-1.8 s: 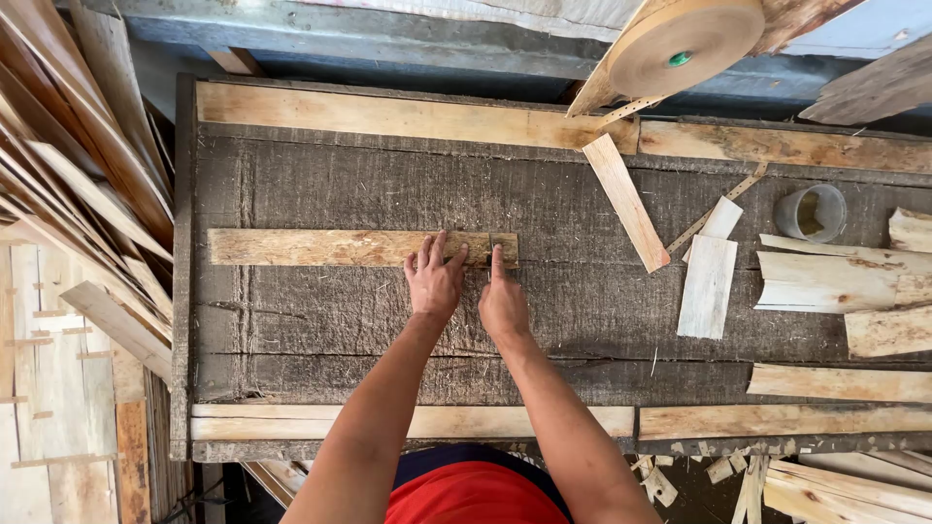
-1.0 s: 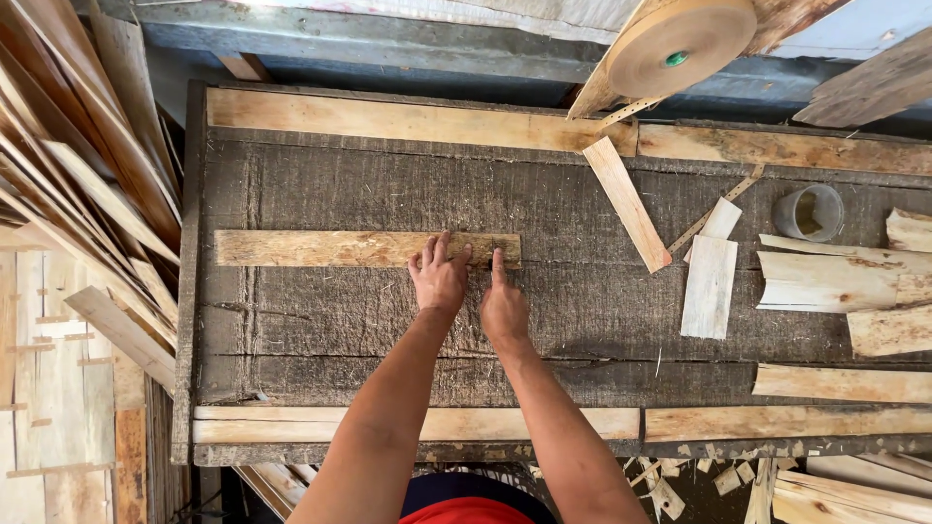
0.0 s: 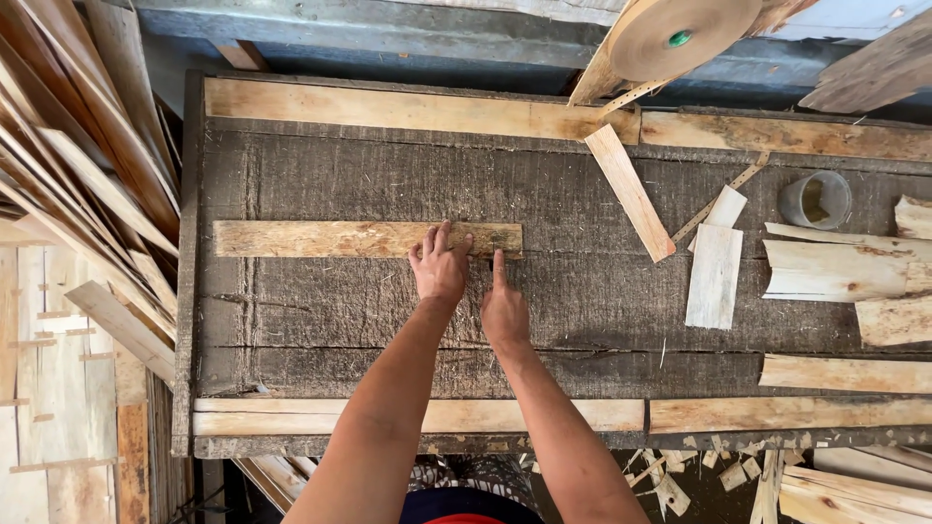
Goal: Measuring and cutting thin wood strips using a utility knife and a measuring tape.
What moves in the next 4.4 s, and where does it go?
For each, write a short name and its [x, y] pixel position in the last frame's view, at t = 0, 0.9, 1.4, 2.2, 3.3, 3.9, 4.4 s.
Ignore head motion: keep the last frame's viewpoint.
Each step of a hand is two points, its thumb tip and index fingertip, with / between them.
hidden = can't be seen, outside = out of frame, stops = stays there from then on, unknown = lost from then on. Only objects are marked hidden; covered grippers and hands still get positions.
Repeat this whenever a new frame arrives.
red utility knife: [492, 271] [494, 284] [498, 259] [498, 253] [498, 250] [503, 276] [498, 249]
right hand: [491, 292]/[507, 250] [491, 306]/[507, 267] [494, 279]/[512, 241] [497, 271]/[512, 230] [495, 263]/[511, 230] [502, 296]/[517, 258] [498, 262]/[513, 228]

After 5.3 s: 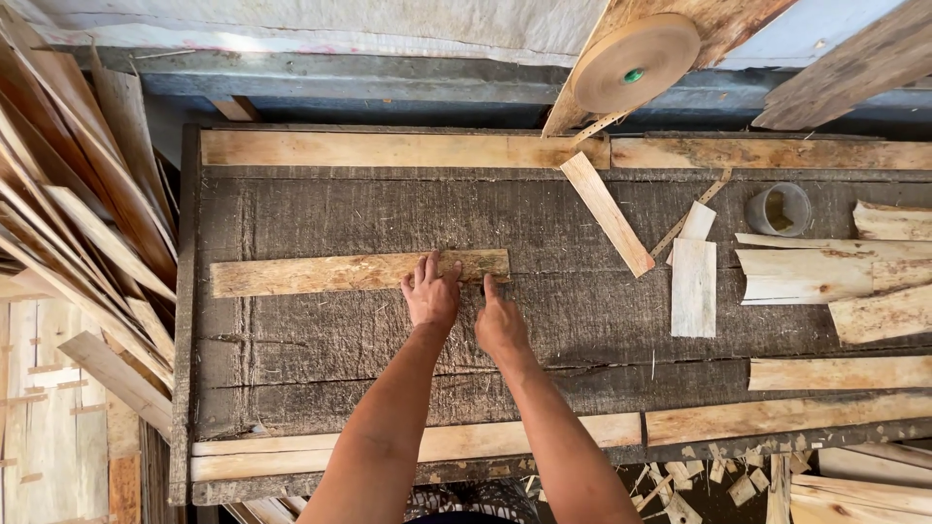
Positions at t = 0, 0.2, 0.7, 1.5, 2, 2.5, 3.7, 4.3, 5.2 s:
red utility knife: [484, 293] [485, 316] [487, 275] [482, 274] [485, 311] [490, 274] [485, 294] [491, 294] [486, 275]
right hand: [484, 309]/[494, 275] [487, 335]/[496, 299] [492, 290]/[496, 258] [487, 285]/[495, 257] [490, 327]/[494, 295] [492, 284]/[496, 253] [493, 310]/[493, 278] [492, 304]/[497, 278] [489, 283]/[494, 258]

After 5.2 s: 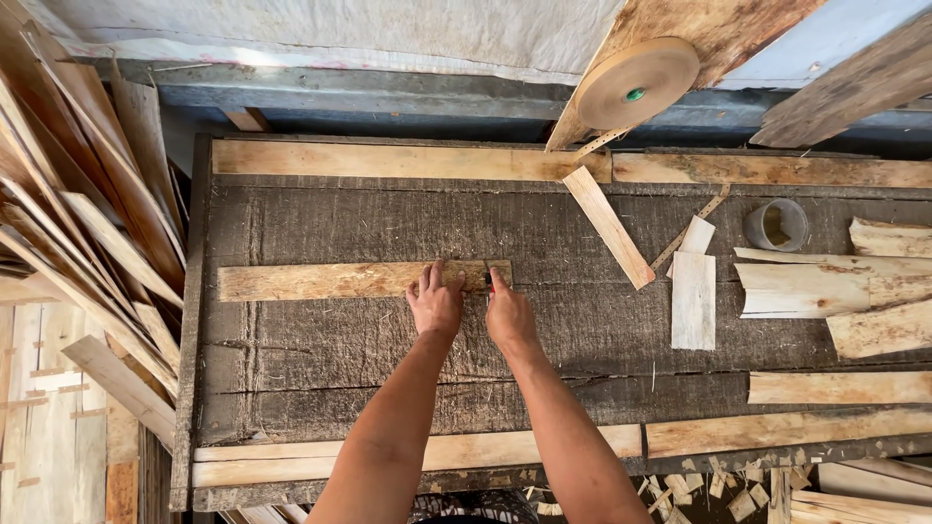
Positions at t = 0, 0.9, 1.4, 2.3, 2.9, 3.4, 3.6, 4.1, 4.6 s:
red utility knife: [489, 285] [489, 285] [486, 287] [482, 306] [495, 327] [491, 288] [488, 287] [486, 284] [491, 334]
right hand: [493, 293]/[497, 268] [493, 294]/[498, 269] [493, 298]/[496, 267] [488, 322]/[494, 290] [497, 343]/[505, 313] [490, 296]/[498, 270] [489, 296]/[496, 271] [492, 291]/[496, 266] [495, 353]/[500, 321]

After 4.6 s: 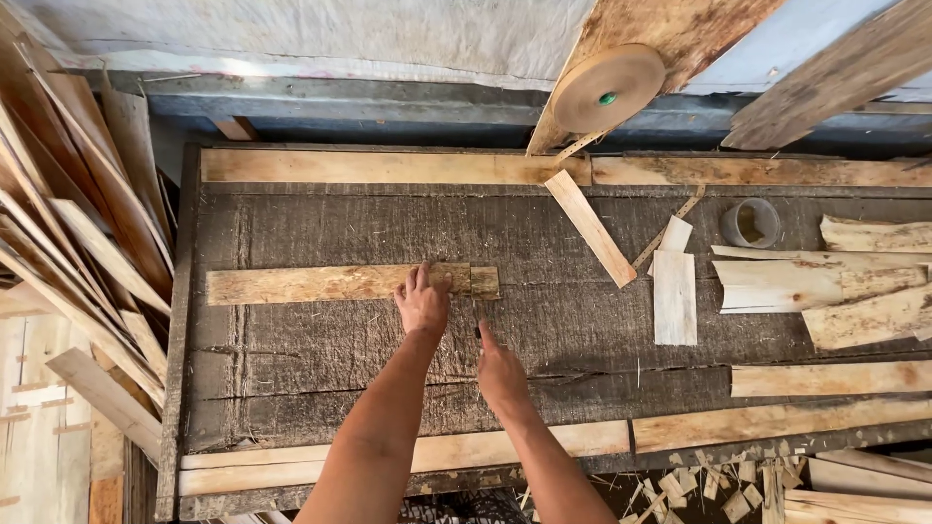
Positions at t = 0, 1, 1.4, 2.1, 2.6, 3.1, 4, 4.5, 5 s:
short speckled wood strip: [344, 284] [344, 284] [344, 284] [316, 286] [312, 304] [320, 318] [239, 331] [187, 321] [181, 310]
red utility knife: [479, 335] [474, 382] [450, 411] [369, 283] [375, 300] [404, 299] [307, 306] [254, 296] [236, 292]
small wood offcut: [485, 281] [474, 425] hidden hidden hidden hidden hidden hidden hidden
left hand: [443, 296]/[449, 279] [391, 355]/[391, 347] [369, 369]/[370, 362] [309, 335]/[307, 326] [310, 322]/[300, 278] [313, 317]/[309, 316] [234, 356]/[231, 354] [215, 352]/[187, 334] [213, 344]/[189, 329]
right hand: [483, 353]/[488, 322] [471, 404]/[476, 401] [454, 429]/[459, 426] [376, 301]/[382, 281] [385, 317]/[390, 298] [400, 309]/[415, 295] [288, 332]/[295, 321] [241, 323]/[246, 311] [230, 315]/[238, 301]

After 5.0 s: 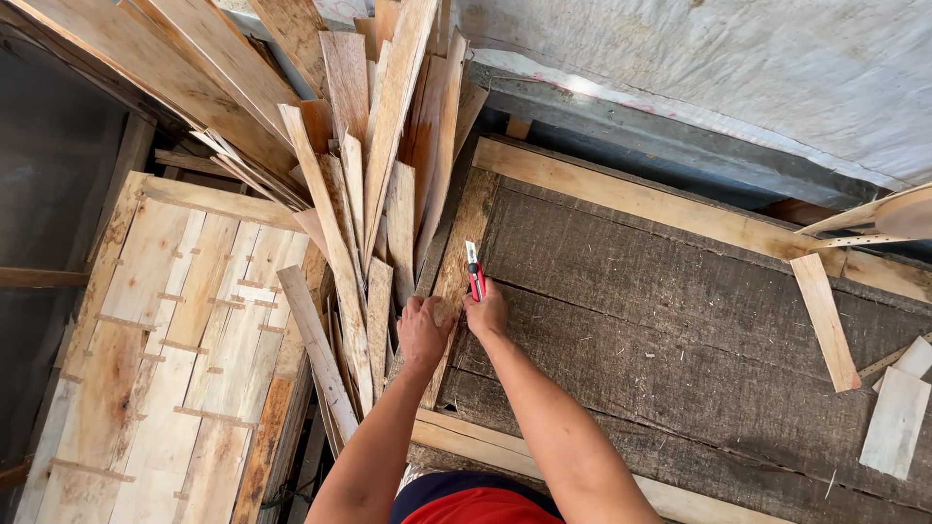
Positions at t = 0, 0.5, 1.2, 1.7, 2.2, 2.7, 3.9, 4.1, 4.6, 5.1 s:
red utility knife: [475, 275] [477, 280] [511, 314] [627, 378] [751, 431] [774, 463] [774, 464] [795, 469] outside outside
left hand: [454, 320]/[437, 298] [441, 312]/[438, 296] [463, 335]/[446, 302] [562, 373]/[553, 333] [674, 441]/[673, 394] [684, 464]/[677, 402] [684, 457]/[673, 396] [741, 456]/[732, 412] [926, 507]/[907, 492] outside
right hand: [464, 295]/[472, 283] [467, 303]/[471, 289] [501, 336]/[511, 328] [617, 397]/[627, 390] [744, 453]/[763, 436] [768, 486]/[802, 459] [768, 491]/[802, 460] [793, 496]/[815, 477] outside outside

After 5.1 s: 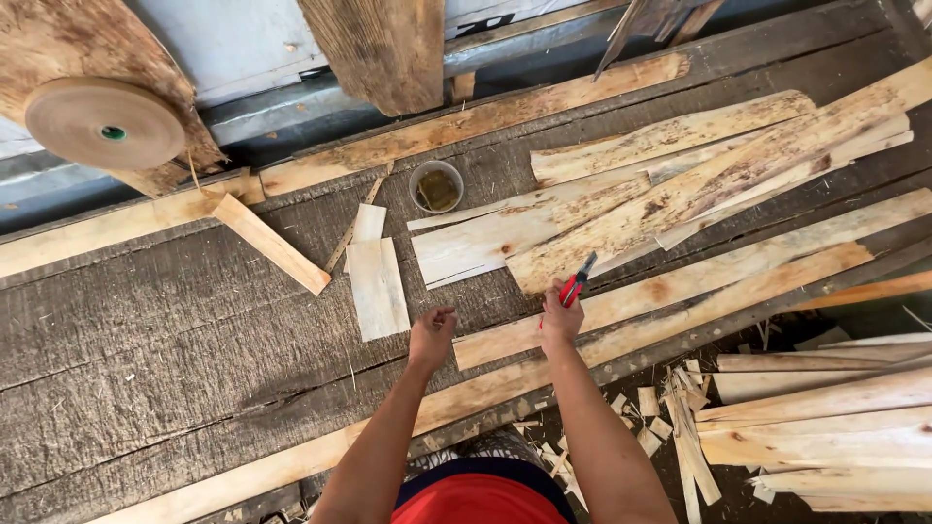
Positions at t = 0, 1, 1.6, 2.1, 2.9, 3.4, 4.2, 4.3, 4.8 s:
red utility knife: [575, 282] [508, 289] [453, 306] [475, 309] [479, 321] [449, 330] [329, 365] [319, 371] [291, 291]
long speckled wood strip: [721, 180] [564, 229] [519, 253] [516, 258] [478, 286] [446, 300] [293, 352] [281, 357] [271, 370]
left hand: [455, 314]/[451, 311] [308, 340]/[271, 339] [382, 330]/[393, 308] [381, 333]/[391, 313] [400, 364]/[378, 306] [356, 371]/[332, 317] [208, 399]/[190, 344] [206, 400]/[190, 345] [257, 390]/[232, 335]
right hand: [549, 289]/[555, 281] [491, 282]/[495, 284] [434, 316]/[432, 315] [456, 303]/[457, 304] [460, 318]/[463, 320] [429, 327]/[433, 329] [313, 379]/[314, 384] [301, 380]/[302, 385] [292, 301]/[298, 293]

